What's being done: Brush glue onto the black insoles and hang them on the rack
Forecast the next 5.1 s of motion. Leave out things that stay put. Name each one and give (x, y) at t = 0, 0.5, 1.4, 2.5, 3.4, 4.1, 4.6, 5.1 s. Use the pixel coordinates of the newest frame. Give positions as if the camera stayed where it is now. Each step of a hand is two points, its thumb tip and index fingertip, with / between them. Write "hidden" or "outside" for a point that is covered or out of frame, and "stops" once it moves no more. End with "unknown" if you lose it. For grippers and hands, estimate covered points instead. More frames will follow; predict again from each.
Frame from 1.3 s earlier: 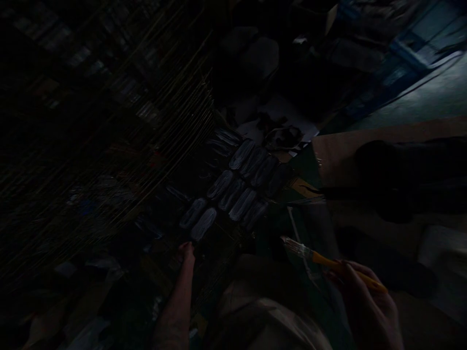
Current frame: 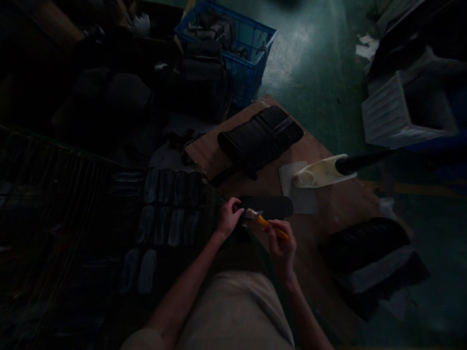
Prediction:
yellow-handled glue brush: (266, 225) (301, 223) (275, 212) (259, 220) (298, 218) (302, 228) (308, 224) (259, 229)
black insole: (266, 207) (265, 208) (265, 207) (266, 209) (265, 209) (267, 209) (261, 207) (191, 252)
left hand: (242, 209)/(241, 204) (241, 209)/(243, 201) (241, 210)/(243, 201) (244, 210)/(243, 204) (243, 211)/(240, 206) (243, 211)/(240, 206) (238, 214)/(237, 209) (170, 277)/(168, 271)
right hand: (272, 229)/(271, 223) (305, 227)/(305, 224) (274, 221)/(269, 214) (263, 224)/(261, 221) (300, 224)/(299, 220) (301, 233)/(302, 229) (312, 226)/(317, 222) unknown

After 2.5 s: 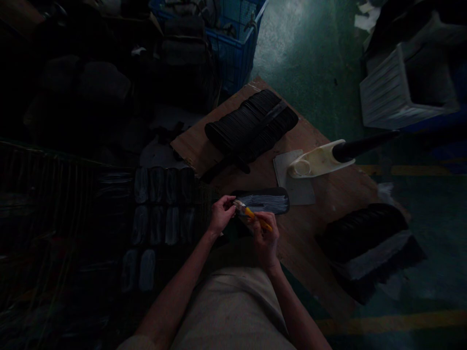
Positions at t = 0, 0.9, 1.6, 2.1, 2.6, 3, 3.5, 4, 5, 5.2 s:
yellow-handled glue brush: (252, 216) (294, 211) (298, 221) (304, 219) (253, 226) (216, 231) (208, 236) (222, 233) (263, 221) (266, 218)
black insole: (261, 202) (260, 202) (262, 202) (255, 202) (188, 250) (162, 275) (171, 265) (164, 269) stops
left hand: (237, 206)/(236, 199) (237, 206)/(234, 201) (237, 206)/(234, 202) (231, 211)/(230, 205) (167, 278)/(165, 271) (154, 300)/(149, 306) (163, 287)/(158, 292) (172, 268)/(168, 273) (239, 207)/(237, 205) (239, 208)/(237, 203)
right hand: (257, 221)/(255, 217) (296, 217)/(295, 213) (297, 226)/(298, 222) (308, 220)/(313, 216) unknown

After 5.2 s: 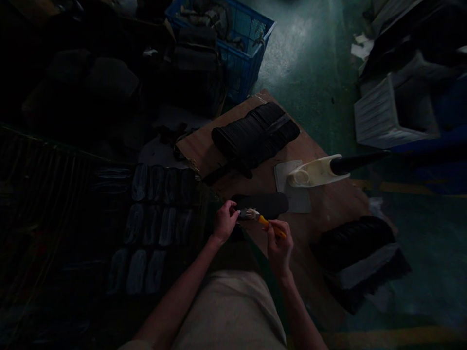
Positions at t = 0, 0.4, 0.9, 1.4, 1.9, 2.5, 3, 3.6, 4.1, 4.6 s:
yellow-handled glue brush: (266, 224) (297, 218) (280, 219) (258, 217) (248, 218) (262, 218) (292, 210) (287, 227) (289, 228) (304, 196)
black insole: (261, 206) (261, 207) (260, 207) (261, 206) (262, 206) (262, 207) (261, 209) (262, 208) (262, 208) (267, 225)
left hand: (239, 212)/(237, 207) (238, 212)/(237, 206) (238, 212)/(237, 206) (238, 212)/(237, 206) (238, 211)/(238, 206) (239, 211)/(236, 209) (240, 211)/(235, 210) (240, 211)/(235, 210) (240, 212)/(233, 208) (250, 233)/(247, 223)
right hand: (271, 227)/(269, 223) (296, 224)/(294, 219) (282, 228)/(280, 222) (262, 224)/(258, 218) (252, 226)/(248, 221) (267, 224)/(265, 219) (295, 217)/(294, 213) (292, 238)/(290, 232) (294, 236)/(293, 230) (315, 200)/(313, 200)

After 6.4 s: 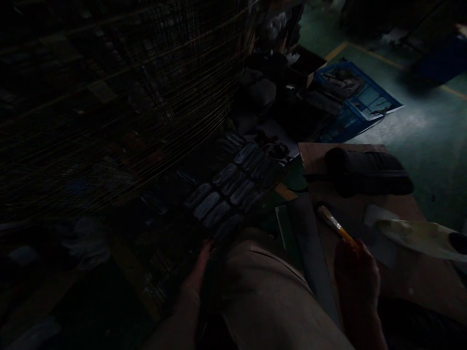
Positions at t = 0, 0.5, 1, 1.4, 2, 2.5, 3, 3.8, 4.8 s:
yellow-handled glue brush: (343, 234) (341, 235) (384, 274) (440, 281) (425, 243) (418, 246) (426, 253) (424, 246) (356, 235)
right hand: (335, 247)/(350, 242) (337, 248)/(348, 242) (406, 287)/(396, 284) (463, 293)/(450, 288) (425, 241)/(416, 237) (419, 251)/(411, 245) (439, 258)/(431, 260) (423, 248)/(421, 246) (365, 239)/(362, 239)

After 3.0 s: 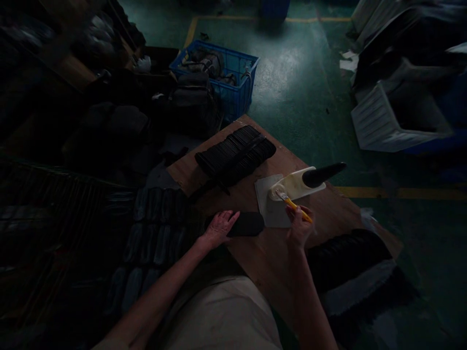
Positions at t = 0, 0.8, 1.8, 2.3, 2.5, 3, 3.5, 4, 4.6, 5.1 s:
yellow-handled glue brush: (293, 206) (281, 209) (230, 243) (241, 241) (259, 240) (235, 243) (235, 227) (225, 239) (230, 237) (251, 235)
left hand: (230, 239)/(238, 214) (215, 227)/(206, 229) (212, 226)/(210, 229) (213, 226)/(210, 229) (213, 226)/(210, 229) stops
right hand: (298, 207)/(300, 208) (280, 212)/(281, 209) (235, 245)/(237, 243) (244, 243)/(246, 241) (262, 242)/(265, 241) (240, 249)/(236, 243) (234, 235)/(230, 231) (228, 245)/(224, 240) (232, 242)/(231, 238) (252, 243)/(252, 238)

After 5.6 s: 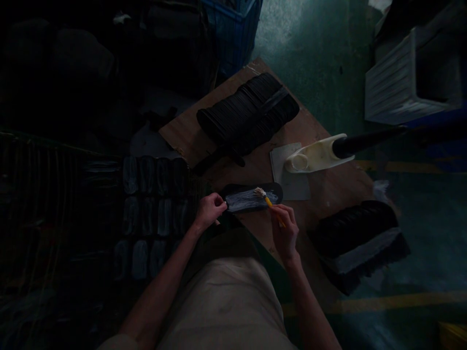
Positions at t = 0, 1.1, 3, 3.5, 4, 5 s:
yellow-handled glue brush: (270, 204) (239, 225) hidden hidden (189, 275) (255, 216)
black insole: (252, 198) (253, 198) (95, 327) (116, 305) stops
left hand: (225, 204)/(223, 205) (226, 203)/(223, 204) outside (109, 328)/(106, 336) (130, 306)/(132, 310) (229, 199)/(226, 196)
right hand: (274, 215)/(270, 210) (245, 236)/(239, 231) unknown

